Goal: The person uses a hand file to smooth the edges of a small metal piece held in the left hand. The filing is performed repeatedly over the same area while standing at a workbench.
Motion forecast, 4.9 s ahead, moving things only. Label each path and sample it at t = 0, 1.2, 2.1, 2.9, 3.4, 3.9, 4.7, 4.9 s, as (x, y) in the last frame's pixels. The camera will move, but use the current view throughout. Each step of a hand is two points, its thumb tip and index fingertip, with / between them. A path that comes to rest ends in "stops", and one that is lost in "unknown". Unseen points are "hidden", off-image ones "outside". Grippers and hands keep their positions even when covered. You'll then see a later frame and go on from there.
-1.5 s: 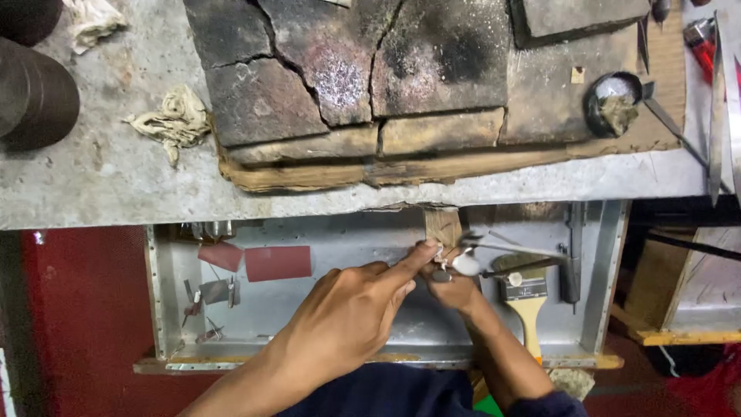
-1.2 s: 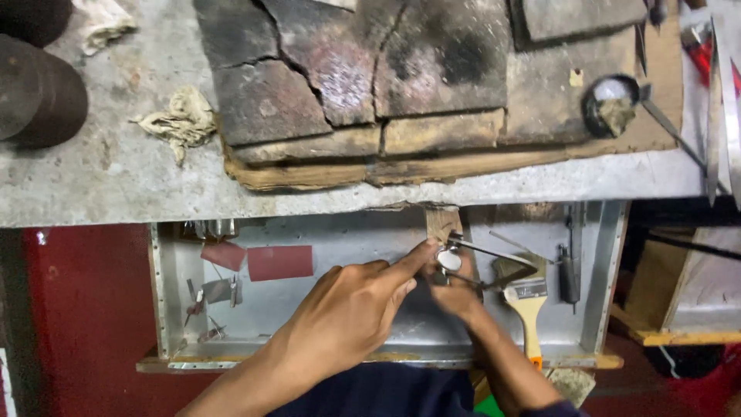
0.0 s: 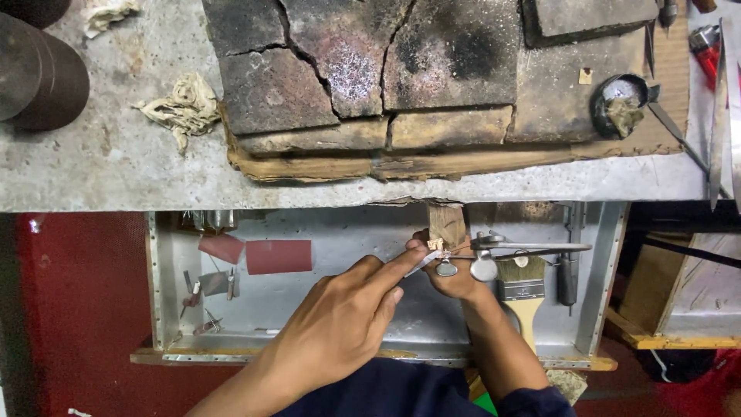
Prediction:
jeweler's saw with metal frame: (509, 253) (500, 251) (502, 253) (489, 249) (485, 254) (483, 263) stops
left hand: (395, 295)/(422, 247) (400, 288)/(427, 246) (402, 283)/(428, 237) (404, 282)/(431, 236) (403, 281)/(431, 233) (401, 283)/(429, 234) (406, 280)/(433, 230) (407, 279)/(434, 230)
right hand: (422, 256)/(415, 245) (435, 265)/(435, 271) (430, 266)/(427, 268) (427, 260)/(431, 272) (421, 258)/(425, 269) (432, 263)/(431, 273) (430, 257)/(426, 263) (427, 260)/(437, 282)

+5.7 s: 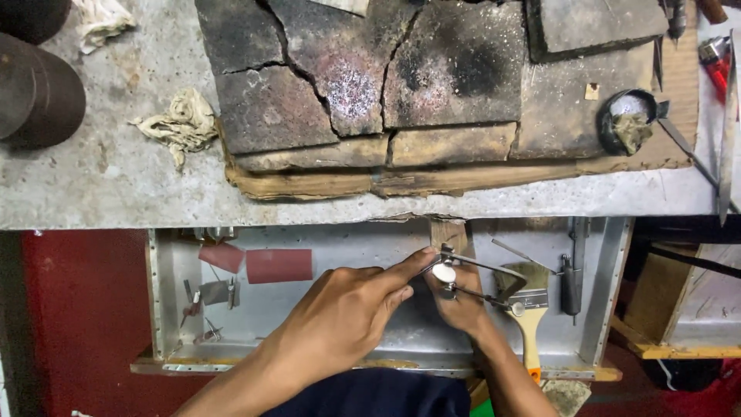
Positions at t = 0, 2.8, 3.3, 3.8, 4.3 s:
jeweler's saw with metal frame: (478, 278) (476, 277) (490, 265) (476, 276) (482, 266)
right hand: (429, 266)/(423, 270) (425, 267)/(418, 269) (456, 234)/(440, 241) (428, 268)/(429, 282) (429, 269)/(429, 276)

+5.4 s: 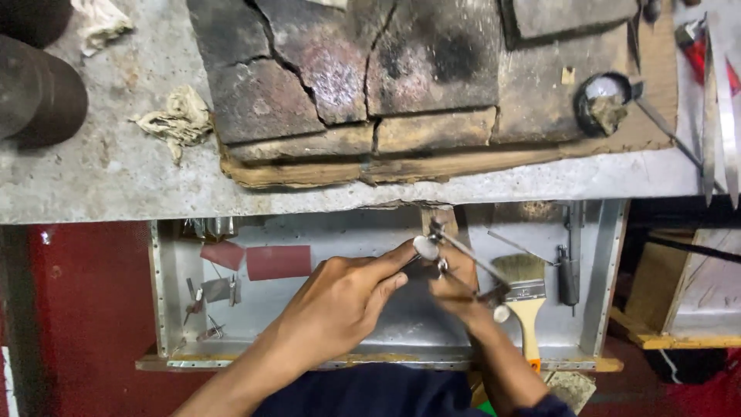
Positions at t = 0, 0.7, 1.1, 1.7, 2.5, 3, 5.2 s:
jeweler's saw with metal frame: (468, 268) (461, 270) (458, 274) (450, 282) (458, 273) (444, 275) (456, 275)
right hand: (425, 255)/(432, 275) (429, 254)/(431, 275) (434, 257)/(431, 273) (431, 256)/(426, 255) (431, 260)/(426, 263) (436, 257)/(429, 266) (450, 245)/(432, 248)

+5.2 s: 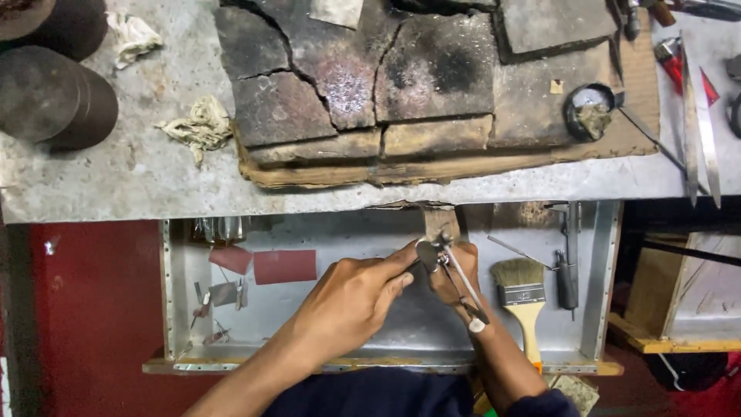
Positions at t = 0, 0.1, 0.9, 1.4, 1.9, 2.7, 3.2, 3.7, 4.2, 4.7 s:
jeweler's saw with metal frame: (457, 279) (454, 271) (451, 278) (453, 290) (467, 301) (482, 307) (461, 292) (450, 284) stops
right hand: (451, 250)/(433, 252) (435, 256)/(431, 266) (437, 259)/(438, 277) (440, 267)/(442, 277) (438, 268)/(438, 273) (447, 258)/(447, 260) (440, 258)/(446, 275) (442, 268)/(440, 274) (434, 262)/(441, 281) (433, 267)/(436, 278)

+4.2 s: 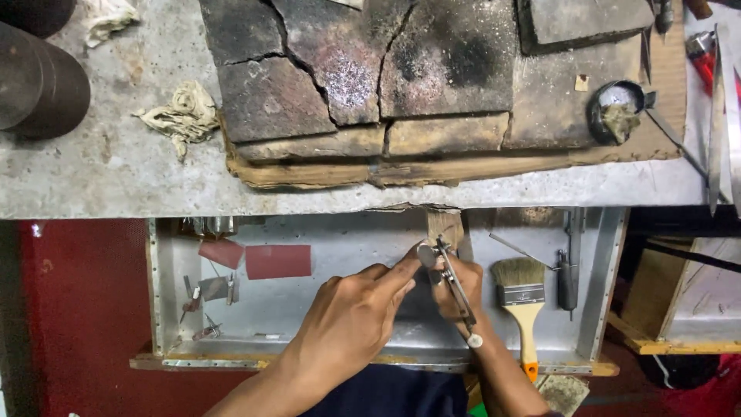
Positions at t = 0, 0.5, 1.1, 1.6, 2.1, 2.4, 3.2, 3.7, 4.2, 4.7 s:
left hand: (403, 290)/(424, 248) (402, 295)/(418, 261) (403, 294)/(418, 259) (405, 292)/(418, 258) (401, 294)/(420, 252) (402, 293)/(418, 255) stops
right hand: (434, 264)/(440, 283) (433, 269)/(435, 280) (441, 266)/(443, 285) (441, 281)/(436, 281) (438, 276)/(441, 294) (439, 270)/(437, 281) (438, 260)/(438, 275) (434, 265)/(439, 280) (435, 269)/(437, 283) (438, 273)/(433, 279)

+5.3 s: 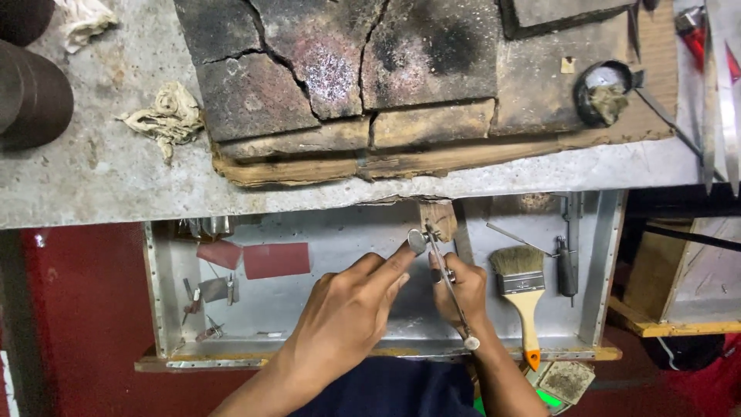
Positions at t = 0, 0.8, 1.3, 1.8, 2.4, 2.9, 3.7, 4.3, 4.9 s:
left hand: (397, 284)/(413, 248) (381, 301)/(412, 252) (400, 294)/(415, 246) stops
right hand: (434, 261)/(441, 282) (437, 261)/(437, 280) (438, 264)/(434, 274) (439, 264)/(437, 277) (442, 257)/(444, 270) (442, 265)/(441, 270) (435, 256)/(444, 269) (442, 274)/(448, 283) (441, 270)/(441, 280)

